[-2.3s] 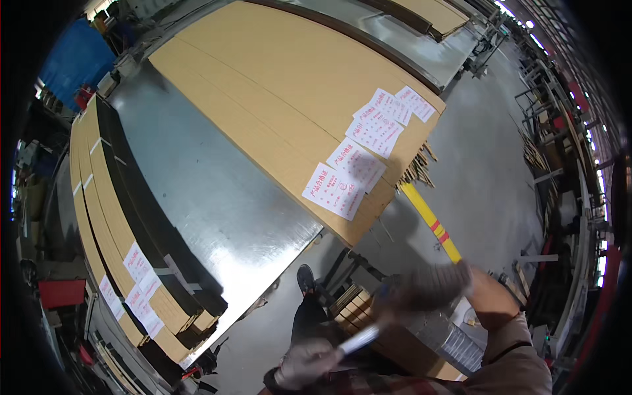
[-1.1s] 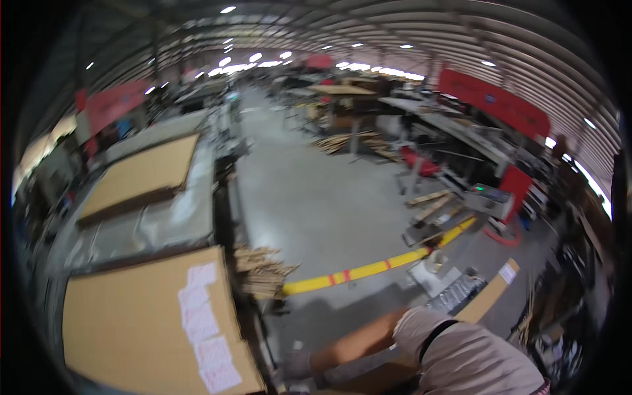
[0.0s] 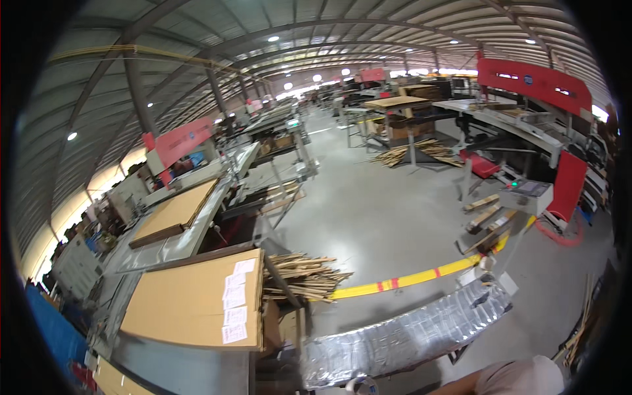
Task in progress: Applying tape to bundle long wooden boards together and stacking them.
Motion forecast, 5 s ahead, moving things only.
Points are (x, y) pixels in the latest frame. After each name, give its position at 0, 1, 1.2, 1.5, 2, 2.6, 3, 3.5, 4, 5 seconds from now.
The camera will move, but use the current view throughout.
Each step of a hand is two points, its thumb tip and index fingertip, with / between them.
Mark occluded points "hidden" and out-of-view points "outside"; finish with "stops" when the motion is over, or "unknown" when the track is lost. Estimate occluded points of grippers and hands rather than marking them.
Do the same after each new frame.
bundle of long tan boards with label: hidden (175, 382) (149, 380) (142, 373) stops
bundle of long tan boards with label: (173, 333) (173, 333) (173, 333) (173, 333) (174, 341) (178, 331) (177, 339) (182, 324) (193, 348) (213, 344)
roll of white tape: (361, 386) (376, 317) (377, 307) (342, 328) (278, 359) (280, 347) (281, 339) (283, 327) (285, 332) (288, 340)
left hand: (304, 384)/(312, 376) outside outside (256, 367)/(256, 367) (243, 340)/(235, 332) (231, 335)/(212, 328) (252, 354)/(243, 357) (292, 345)/(282, 351) (311, 378)/(315, 374) (295, 350)/(274, 347)
right hand: outside outside (367, 323)/(367, 318) (352, 323)/(355, 320) (258, 345)/(261, 349) (271, 353)/(276, 353) (264, 350)/(268, 347) (296, 343)/(283, 351) (283, 337)/(286, 336) (282, 343)/(286, 340)

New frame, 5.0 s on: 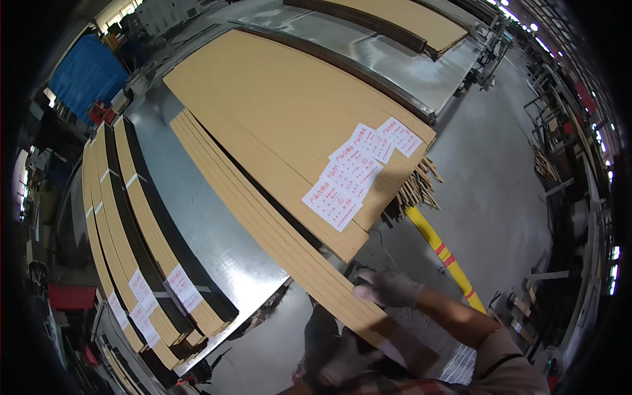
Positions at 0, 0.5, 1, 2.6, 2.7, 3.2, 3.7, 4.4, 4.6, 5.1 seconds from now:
bundle of long tan boards with label: (272, 229) (333, 290) (350, 292) (415, 350) (400, 347) (399, 350) (428, 357) (456, 391) outside (442, 370)
roll of white tape: (366, 289) (357, 327) (320, 317) hidden hidden (344, 300) hidden hidden hidden hidden
left hand: (366, 323)/(349, 299) (339, 336)/(332, 342) (304, 305)/(332, 301) (346, 309)/(351, 304) (349, 309)/(356, 306) (344, 305)/(341, 296) (340, 306)/(336, 295) (353, 367)/(336, 350) outside/(347, 384) (306, 374)/(313, 378)
right hand: (359, 290)/(363, 281) (374, 313)/(370, 308) (350, 316)/(356, 296) (371, 286)/(361, 282) (359, 285)/(361, 271) (336, 331)/(350, 302) (463, 284)/(463, 278) outside/(487, 386) outside (471, 367)/(477, 357)

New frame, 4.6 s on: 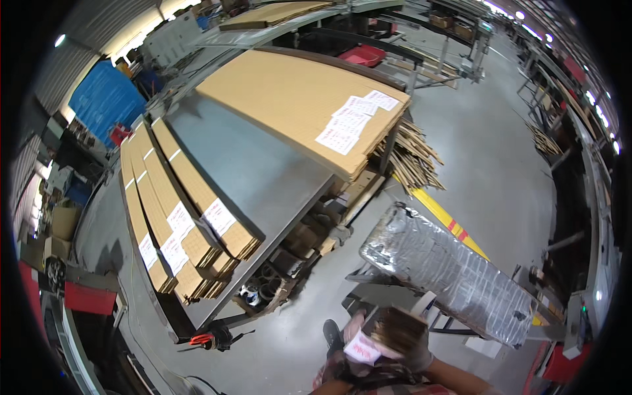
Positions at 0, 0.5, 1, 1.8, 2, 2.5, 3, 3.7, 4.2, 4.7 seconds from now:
bundle of long tan boards with label: (385, 341) (467, 296) (289, 196) (192, 137) stops
bundle of long tan boards with label: (262, 109) (262, 109) (262, 109) (265, 98) (260, 111) (286, 118) (297, 118) (296, 116) (290, 130) (298, 127)
roll of white tape: hidden hidden hidden hidden hidden (392, 185) (388, 203) (387, 187) (398, 183) hidden
left hand: (379, 335)/(370, 316) (329, 332)/(337, 343) (352, 254)/(360, 246) (355, 162)/(344, 147) (334, 171)/(329, 163) (371, 189)/(359, 190) (372, 212)/(369, 220) (373, 191)/(379, 195) (373, 189)/(349, 184) (370, 184)/(354, 179)
right hand: (375, 342)/(378, 326) (497, 292)/(501, 282) (408, 308)/(402, 300) (450, 225)/(451, 225) (397, 181)/(400, 177) (394, 200)/(394, 203) (407, 190)/(391, 191) (383, 191)/(384, 168) (394, 184)/(396, 188) (398, 180)/(403, 183)

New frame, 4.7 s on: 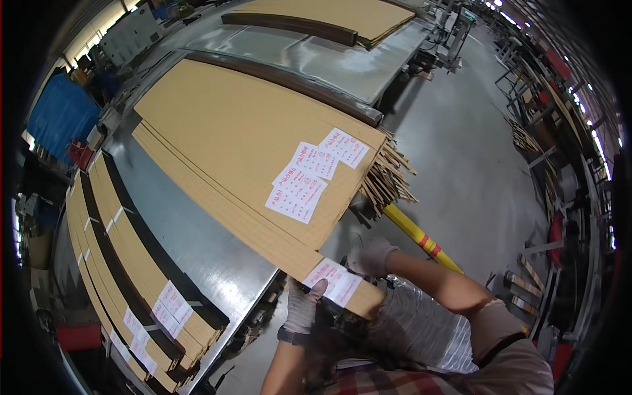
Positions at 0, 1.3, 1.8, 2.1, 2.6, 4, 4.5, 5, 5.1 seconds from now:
bundle of long tan boards with label: (225, 209) (326, 291) (327, 284) (329, 287) (398, 328) (416, 337) (434, 350) (456, 343) (344, 358)
roll of white tape: hidden hidden hidden hidden (370, 268) hidden hidden hidden (379, 343)
left hand: (321, 282)/(302, 266) (324, 309)/(325, 304) (315, 284)/(310, 292) (313, 276)/(294, 267) (342, 314)/(326, 297) (325, 287)/(319, 276) (326, 300)/(325, 292) (330, 360)/(312, 347) (340, 365)/(320, 348)
right hand: (356, 266)/(363, 265) (333, 311)/(337, 294) (333, 298)/(327, 287) (349, 264)/(355, 262) (347, 308)/(348, 283) (353, 279)/(356, 277) (518, 351)/(518, 350) (464, 364)/(465, 342) (360, 379)/(361, 355)

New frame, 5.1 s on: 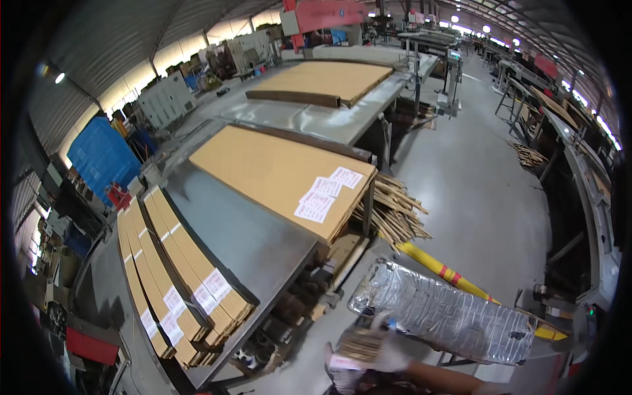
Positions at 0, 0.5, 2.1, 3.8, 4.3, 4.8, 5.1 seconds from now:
bundle of long tan boards with label: (357, 353) (487, 332) (191, 204) stops
bundle of long tan boards with label: (250, 182) (250, 182) (247, 179) (272, 184) (273, 191) (320, 204) (330, 217)
roll of white tape: (383, 322) hidden (339, 254) (328, 281) (349, 255) (367, 230) (366, 234)
left hand: (352, 354)/(334, 342) (317, 344)/(330, 335) (314, 225)/(310, 212) (344, 264)/(351, 267) (342, 248)/(326, 251) (343, 256)/(318, 257) (346, 284)/(346, 286)
right hand: (368, 358)/(368, 337) (523, 301)/(525, 286) (326, 234)/(332, 237) (356, 267)/(357, 253) (374, 247)/(376, 248) (367, 252)/(360, 247) (363, 245)/(363, 247)

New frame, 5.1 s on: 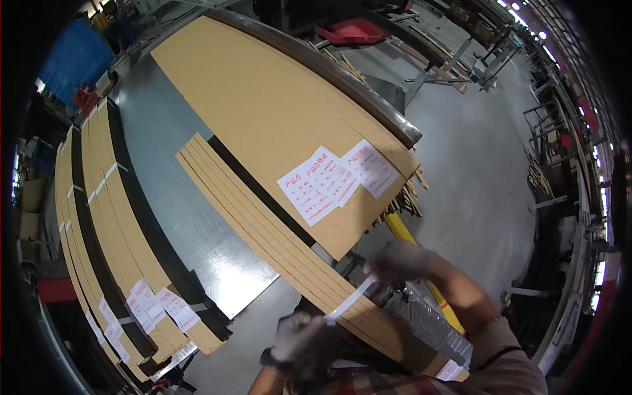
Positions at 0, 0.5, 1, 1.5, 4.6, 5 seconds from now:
bundle of long tan boards with label: (348, 301) (344, 300) (349, 295) (407, 349) outside (189, 214)
roll of white tape: (380, 269) (304, 332) (347, 305) (388, 274) hidden hidden
left hand: (329, 323)/(328, 326) (297, 316)/(315, 315) (328, 284)/(280, 266) (340, 307)/(317, 288) (287, 352)/(299, 340) (327, 344)/(338, 335)
right hand: (370, 289)/(369, 284) (347, 321)/(356, 301) (379, 274)/(379, 273) (360, 305)/(369, 282) outside outside

